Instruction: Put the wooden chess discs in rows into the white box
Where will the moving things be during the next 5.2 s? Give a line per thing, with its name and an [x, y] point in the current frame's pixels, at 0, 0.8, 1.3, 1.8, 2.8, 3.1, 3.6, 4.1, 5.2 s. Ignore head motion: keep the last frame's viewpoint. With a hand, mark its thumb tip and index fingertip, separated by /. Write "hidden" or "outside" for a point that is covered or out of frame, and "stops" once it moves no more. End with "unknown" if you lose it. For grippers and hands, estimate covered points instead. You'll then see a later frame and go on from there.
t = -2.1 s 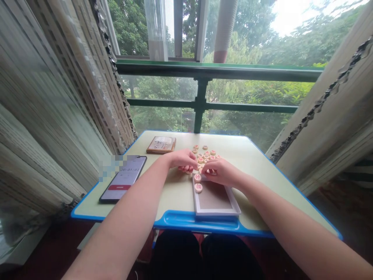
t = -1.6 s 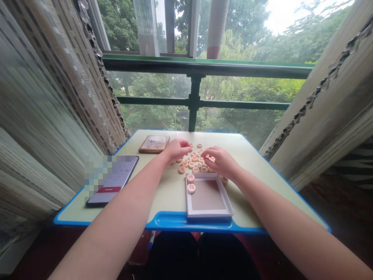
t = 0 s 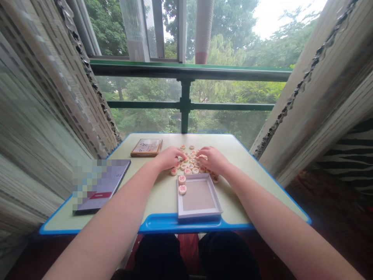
left hand: [175, 159]/[186, 160] [177, 157]/[185, 157] [173, 154]/[180, 152] [176, 154]/[182, 153] [182, 159]/[186, 159] stops
right hand: [200, 157]/[196, 158] [202, 155]/[197, 155] [205, 154]/[199, 153] [209, 156]/[201, 153] [201, 156]/[200, 155] [200, 154]/[198, 151] [199, 155]/[197, 153] [202, 156]/[201, 156] [202, 160]/[198, 160]

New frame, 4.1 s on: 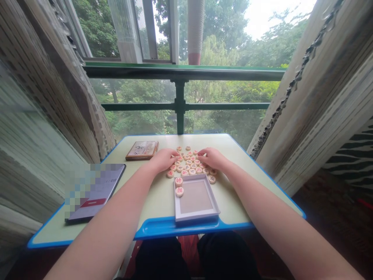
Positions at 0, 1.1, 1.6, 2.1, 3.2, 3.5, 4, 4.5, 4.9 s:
left hand: [177, 157]/[179, 157] [177, 158]/[180, 158] [171, 157]/[177, 157] [168, 160]/[173, 156] [176, 169]/[167, 168] [173, 171]/[172, 168] [171, 173]/[173, 169] [172, 163]/[177, 165] [173, 162]/[174, 162]
right hand: [198, 156]/[197, 156] [198, 160]/[194, 160] [193, 158]/[192, 160] [196, 157]/[194, 159] [192, 174]/[193, 174] [193, 176]/[194, 177] [190, 176]/[184, 171] [191, 169]/[185, 171] [188, 170]/[186, 170]

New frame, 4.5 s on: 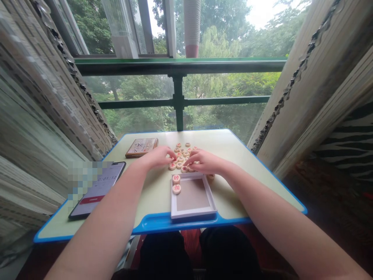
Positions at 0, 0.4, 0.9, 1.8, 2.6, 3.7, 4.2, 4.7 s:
left hand: [171, 160]/[176, 161] [172, 158]/[174, 159] [170, 157]/[174, 158] [169, 158]/[174, 158] [172, 158]/[175, 159] [171, 153]/[175, 152] stops
right hand: [191, 166]/[184, 168] [188, 166]/[186, 167] [186, 168]/[183, 166] [186, 167]/[188, 165] [211, 172]/[206, 164] [201, 165]/[201, 163] [206, 162]/[202, 161] [213, 156]/[208, 155]

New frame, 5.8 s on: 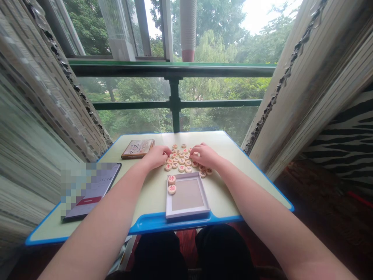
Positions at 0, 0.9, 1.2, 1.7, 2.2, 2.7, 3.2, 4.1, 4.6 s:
wooden chess disc with red character: hidden hidden hidden [193, 153] [191, 152] [172, 179] [169, 187] [167, 187] [170, 187]
left hand: [164, 156]/[171, 155] [170, 156]/[172, 154] [168, 154]/[172, 154] [166, 154]/[171, 154] [168, 154]/[172, 153] [167, 156]/[170, 158] [167, 159]/[167, 163] [164, 169]/[167, 173] [165, 173]/[166, 176]
right hand: [192, 156]/[191, 157] [191, 156]/[190, 154] [192, 156]/[190, 155] [194, 154]/[192, 152] [191, 152]/[192, 151] [174, 182]/[172, 180] [174, 189]/[169, 187] [172, 187]/[171, 186] [177, 171]/[178, 172]

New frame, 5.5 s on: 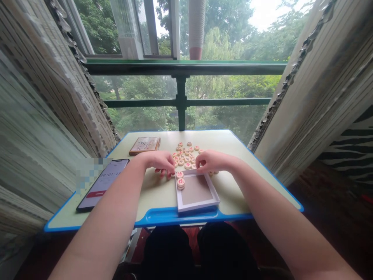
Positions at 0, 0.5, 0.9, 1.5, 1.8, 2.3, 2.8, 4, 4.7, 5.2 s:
wooden chess disc with red character: hidden hidden hidden hidden [191, 168] [192, 165] [195, 171] [190, 185] [186, 185] [184, 186]
left hand: [175, 174]/[171, 175] [174, 174]/[171, 176] [175, 174]/[171, 176] [176, 175]/[172, 176] [176, 178]/[172, 177] [179, 173]/[174, 172] [179, 172]/[174, 172] [179, 172]/[180, 169] stops
right hand: [200, 171]/[199, 171] [193, 153]/[191, 152] [197, 152]/[193, 152] [195, 161]/[189, 159] [193, 174]/[188, 173] [196, 169]/[187, 167] [198, 176]/[193, 173] [195, 189]/[196, 183] [191, 187]/[194, 185] [188, 188]/[192, 187]

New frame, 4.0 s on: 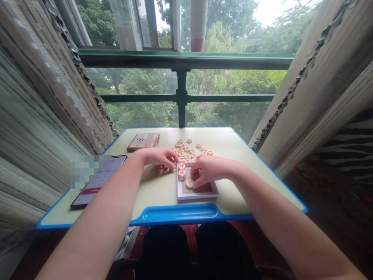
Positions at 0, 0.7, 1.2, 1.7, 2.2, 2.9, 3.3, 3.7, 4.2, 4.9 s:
wooden chess disc with red character: [189, 184] [185, 184] [183, 184] [182, 183] [182, 184] [180, 189] stops
left hand: [178, 170]/[179, 167] [179, 170]/[180, 166] [178, 171]/[179, 165] [177, 171]/[180, 166] [177, 171]/[179, 166] [177, 171]/[177, 169] [177, 171]/[176, 170] [177, 170]/[175, 169] [174, 162]/[178, 157] [177, 160]/[179, 158]
right hand: [194, 188]/[196, 182] [191, 186]/[194, 184] [188, 186]/[192, 185] [188, 186]/[194, 185] [190, 185]/[193, 186] [202, 169]/[201, 168] [197, 158]/[190, 160] [204, 153]/[197, 155] [209, 160]/[202, 159] [196, 161]/[192, 161]

